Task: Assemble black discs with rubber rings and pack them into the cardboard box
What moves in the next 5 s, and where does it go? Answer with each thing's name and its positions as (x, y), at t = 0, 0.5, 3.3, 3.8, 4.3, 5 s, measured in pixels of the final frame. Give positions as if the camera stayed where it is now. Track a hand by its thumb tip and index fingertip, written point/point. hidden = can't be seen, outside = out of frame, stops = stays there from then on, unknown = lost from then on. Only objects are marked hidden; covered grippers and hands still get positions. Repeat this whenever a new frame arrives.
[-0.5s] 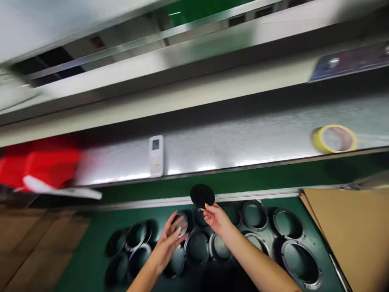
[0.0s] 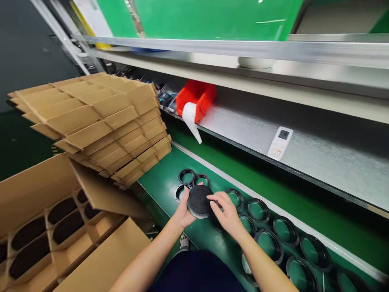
black disc: (199, 201) (160, 210) hidden hidden hidden (180, 167)
black disc: outside outside outside outside (302, 188) (155, 198)
left hand: (188, 188)/(201, 186) (153, 196)/(173, 191) unknown
right hand: (208, 207)/(204, 205) (171, 198)/(167, 202) outside outside (267, 191)/(266, 194) (184, 198)/(179, 196)

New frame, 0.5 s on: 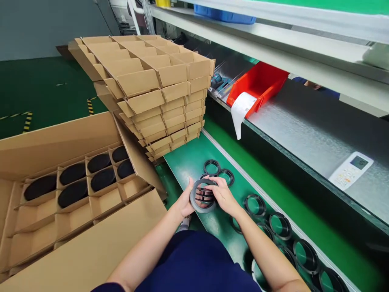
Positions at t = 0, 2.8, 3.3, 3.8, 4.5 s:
black disc: (204, 195) hidden hidden hidden (210, 155)
black disc: outside outside outside (378, 230) (228, 192)
right hand: (213, 187)/(204, 188) outside outside (306, 211)/(304, 213) (223, 190)/(215, 185)

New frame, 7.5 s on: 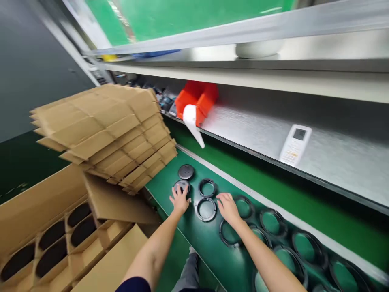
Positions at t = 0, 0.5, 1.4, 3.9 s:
black disc: (186, 171) (187, 175) (142, 233) hidden
black disc: (181, 188) (177, 197) (82, 260) hidden
black rubber ring: (186, 173) (186, 177) (138, 234) hidden
black rubber ring: (181, 190) (177, 198) (83, 261) hidden
left hand: (189, 199)/(186, 187) (186, 211)/(175, 188) (89, 270)/(82, 248) (220, 266)/(234, 265)
right hand: (218, 202)/(214, 198) (190, 184)/(189, 170) (155, 238)/(150, 216) outside

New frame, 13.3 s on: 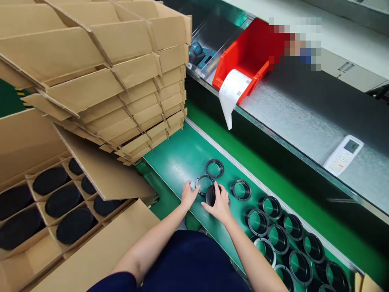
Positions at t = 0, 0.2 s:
black disc: (212, 195) (205, 190)
right hand: (203, 206)/(215, 183) (199, 198)/(207, 177)

